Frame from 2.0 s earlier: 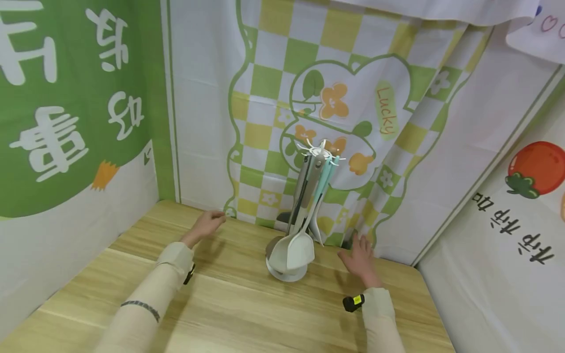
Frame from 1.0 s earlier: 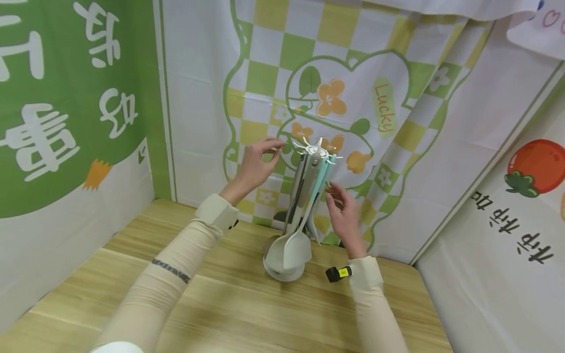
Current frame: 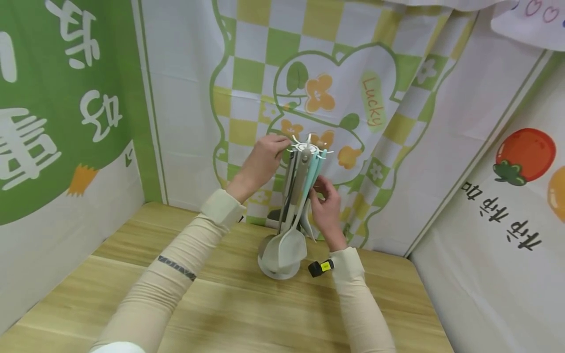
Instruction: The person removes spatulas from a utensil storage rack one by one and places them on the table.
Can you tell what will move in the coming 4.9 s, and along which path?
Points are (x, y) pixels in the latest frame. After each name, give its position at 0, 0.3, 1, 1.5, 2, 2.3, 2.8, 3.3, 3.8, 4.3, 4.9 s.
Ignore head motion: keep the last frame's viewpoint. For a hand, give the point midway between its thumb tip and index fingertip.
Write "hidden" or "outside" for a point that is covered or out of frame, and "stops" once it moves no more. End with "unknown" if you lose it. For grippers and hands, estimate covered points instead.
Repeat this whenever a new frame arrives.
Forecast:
dark spatula with teal handle: (305, 202) (305, 202) (305, 202) (305, 202) (306, 203) (306, 203) (306, 202) (309, 202) (311, 208) (311, 219) (311, 227)
right hand: (304, 182) (304, 181) (304, 182) (307, 180) (308, 180) (308, 181) (308, 181) (311, 181) (313, 186) (313, 197) (313, 203)

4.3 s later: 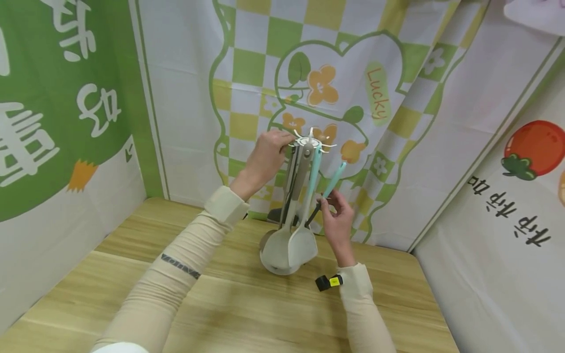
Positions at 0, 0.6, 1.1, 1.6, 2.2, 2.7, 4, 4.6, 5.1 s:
dark spatula with teal handle: (313, 215) (314, 223) (316, 226) (320, 228) (326, 233) (332, 241) (335, 253) (332, 261) (329, 265)
right hand: (315, 193) (316, 199) (319, 202) (320, 204) (326, 206) (330, 208) (331, 220) (329, 225) (324, 229)

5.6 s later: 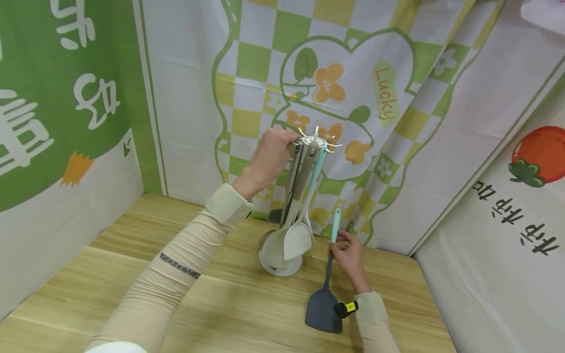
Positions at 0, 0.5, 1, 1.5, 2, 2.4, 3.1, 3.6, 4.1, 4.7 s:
dark spatula with teal handle: (328, 269) (328, 270) (327, 271) (327, 273) (325, 277) (325, 280) stops
right hand: (323, 235) (322, 238) (321, 240) (322, 241) (320, 244) (317, 247) (315, 251) (313, 254) stops

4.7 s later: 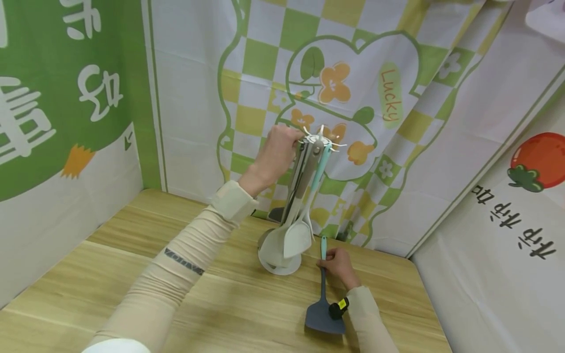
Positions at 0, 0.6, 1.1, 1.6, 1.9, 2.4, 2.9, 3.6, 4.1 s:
left hand: (291, 146) (289, 146) (293, 140) stops
right hand: (312, 258) (313, 258) (313, 258) (319, 249) (319, 243) (319, 235) (320, 225) (318, 200) (316, 183)

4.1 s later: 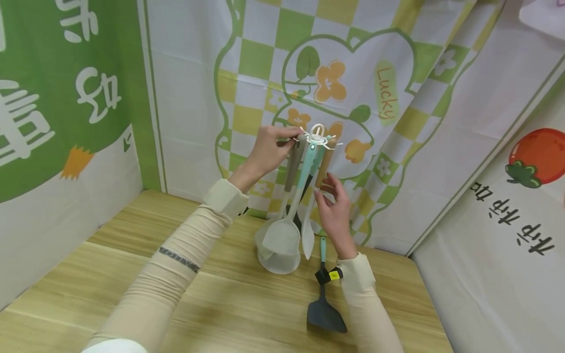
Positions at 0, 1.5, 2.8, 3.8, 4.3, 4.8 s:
white spatula with wooden handle: (313, 200) (314, 202) (318, 205) (322, 213) (326, 216) (329, 218)
right hand: (313, 181) (315, 170) (323, 174) (326, 182) (328, 184) (331, 185)

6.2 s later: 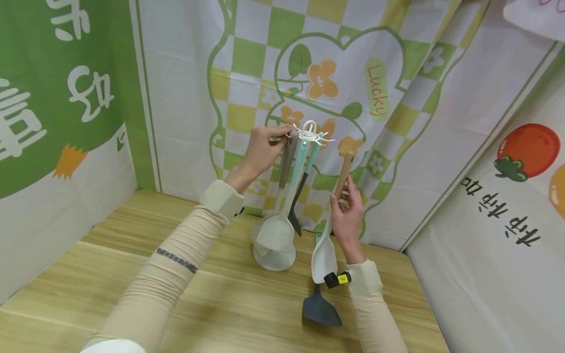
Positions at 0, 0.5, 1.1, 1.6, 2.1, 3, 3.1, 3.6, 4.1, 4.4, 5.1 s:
white spatula with wooden handle: (330, 218) (331, 220) (335, 220) (337, 224) (342, 227) (356, 242) (357, 244) (362, 253) (363, 259) (362, 264) (361, 269)
right hand: (331, 185) (333, 187) (335, 187) (338, 189) (342, 194) (354, 205) (355, 207) (359, 214) (361, 220) (360, 224) (357, 229)

